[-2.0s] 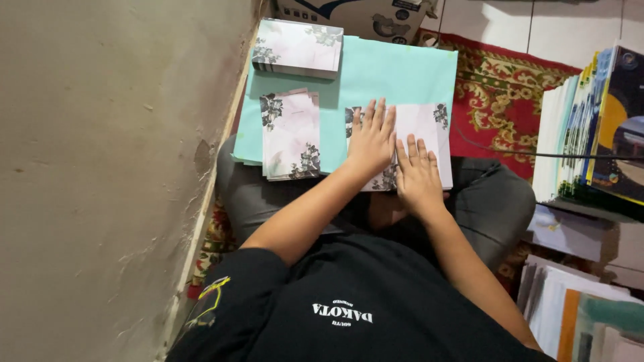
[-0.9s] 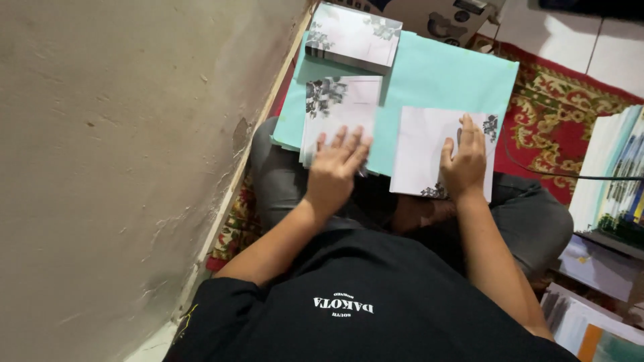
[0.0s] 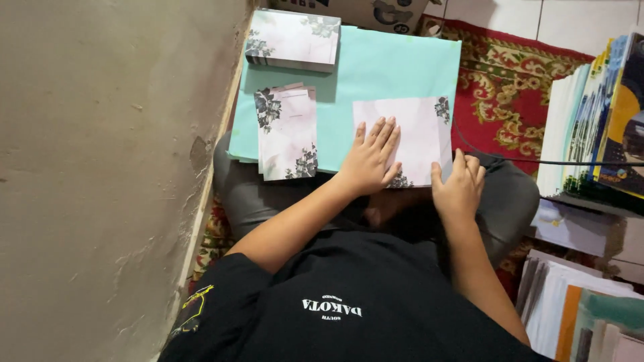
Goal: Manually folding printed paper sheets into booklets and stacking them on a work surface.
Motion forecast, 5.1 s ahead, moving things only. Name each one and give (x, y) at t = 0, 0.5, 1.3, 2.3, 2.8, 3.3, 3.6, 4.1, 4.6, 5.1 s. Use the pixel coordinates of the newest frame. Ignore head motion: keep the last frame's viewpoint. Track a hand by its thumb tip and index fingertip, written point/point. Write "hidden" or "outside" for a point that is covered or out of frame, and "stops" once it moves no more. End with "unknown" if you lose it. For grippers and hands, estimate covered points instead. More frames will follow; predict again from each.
pink floral printed sheet: (402, 142) (405, 142) (385, 140) (373, 148) (371, 145) (371, 145) (372, 144) stops
left hand: (400, 166)/(398, 129) (404, 145)/(401, 125) (383, 139)/(386, 122) (393, 134)/(399, 109) (391, 132)/(395, 104) (390, 130)/(394, 104) (391, 131)/(396, 103) (388, 128)/(386, 100) (388, 126)/(385, 98) (393, 118)/(394, 92)
right hand: (434, 166)/(459, 152) (415, 177)/(419, 154) (398, 182)/(400, 139) (401, 158)/(399, 126) (398, 142)/(396, 110) (398, 148)/(395, 117) (399, 162)/(397, 131) (396, 136)/(392, 107) (395, 135)/(389, 104) (398, 166)/(398, 136)

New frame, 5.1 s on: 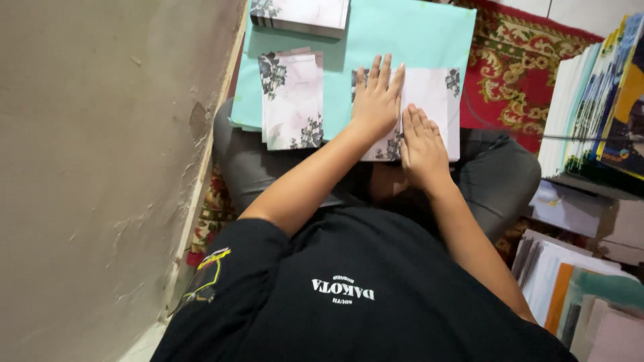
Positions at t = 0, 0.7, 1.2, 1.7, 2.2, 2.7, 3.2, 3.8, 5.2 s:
pink floral printed sheet: (376, 115) (379, 119) (295, 91) (292, 102) stops
pink floral printed sheet: (432, 111) (432, 111) (432, 111) (414, 116) (415, 115) (402, 111) (406, 110) (414, 109) (378, 119)
left hand: (401, 92)/(403, 64) (404, 169)/(407, 128) (319, 123)/(330, 104) (413, 125)/(418, 98) (411, 124)/(410, 94) (413, 102)/(405, 88) (418, 104)/(407, 81) (411, 100)/(407, 83) (399, 100)/(404, 77)
right hand: (403, 143)/(405, 111) (420, 116)/(408, 95) (421, 119)/(411, 94) (410, 121)/(413, 107) (434, 131)/(464, 116) (410, 143)/(417, 105) (417, 135)/(450, 95) (398, 149)/(420, 111) (400, 147)/(400, 113)

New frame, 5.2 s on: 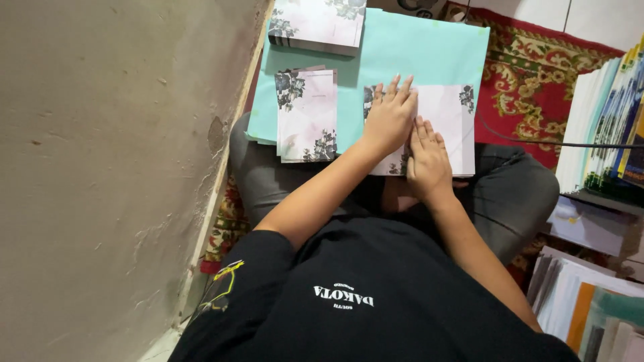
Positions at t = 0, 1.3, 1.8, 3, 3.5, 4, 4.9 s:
pink floral printed sheet: (389, 131) (387, 131) (385, 132) (383, 129) (375, 159) (304, 115) (306, 113)
pink floral printed sheet: (446, 126) (446, 126) (446, 126) (446, 126) (446, 126) (446, 126) (430, 123)
left hand: (411, 112)/(416, 90) (408, 106)/(406, 78) (405, 108)/(409, 82) (398, 107)/(404, 79) (372, 200)/(405, 170) (330, 154)/(330, 128) (417, 139)/(416, 107)
right hand: (412, 158)/(412, 125) (418, 155)/(412, 120) (416, 118)/(414, 86) (416, 114)/(412, 83) (431, 94)/(428, 68) (426, 100)/(422, 92) (448, 148)/(477, 127)

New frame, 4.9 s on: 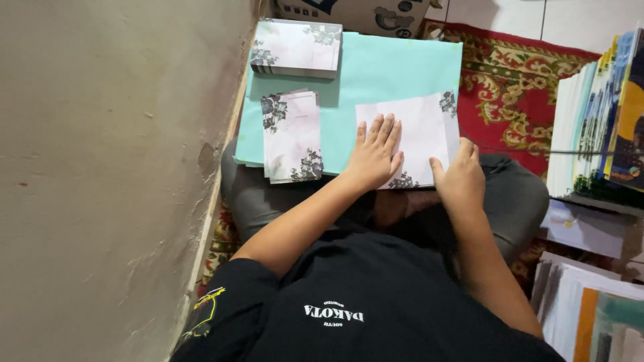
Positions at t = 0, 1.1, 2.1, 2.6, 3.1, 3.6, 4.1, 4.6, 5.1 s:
pink floral printed sheet: (409, 141) (394, 142) (394, 144) (388, 142) (369, 146) stops
left hand: (403, 155)/(399, 124) (404, 137)/(394, 120) (396, 145)/(402, 121) (388, 135)/(399, 123) (392, 130)/(395, 105) (388, 129)/(391, 104) (389, 128)/(391, 104) (389, 127)/(392, 102) (389, 122)/(392, 99)
right hand: (434, 161)/(460, 140) (421, 161)/(445, 130) (396, 177)/(401, 152) (401, 164)/(404, 135) (397, 163)/(396, 133) (399, 134)/(394, 103) (398, 142)/(398, 113) (402, 178)/(392, 146) (404, 186)/(396, 152)

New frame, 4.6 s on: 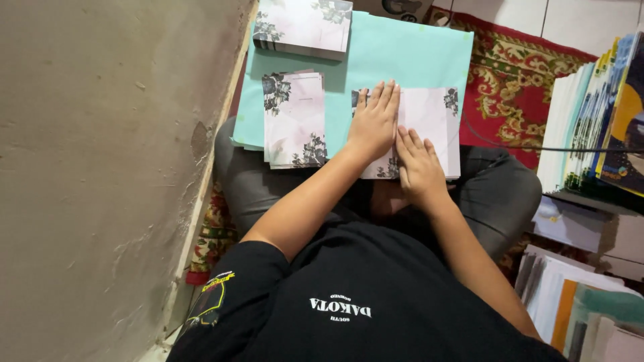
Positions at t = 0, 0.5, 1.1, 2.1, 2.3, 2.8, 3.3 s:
pink floral printed sheet: (375, 134) (374, 134) (374, 132) (296, 115) stops
pink floral printed sheet: (430, 129) (430, 129) (430, 129) (430, 129) (417, 133) (436, 130) (422, 126)
left hand: (394, 115)/(399, 88) (393, 109)/(398, 85) (401, 120)/(399, 90) (330, 162)/(334, 140) (388, 163)/(390, 133) (414, 151)/(411, 115) (417, 131)/(407, 112)
right hand: (404, 168)/(396, 135) (405, 176)/(400, 140) (402, 154)/(404, 123) (414, 163)/(412, 142) (410, 161)/(410, 139) (437, 164)/(462, 146) (413, 170)/(431, 140)

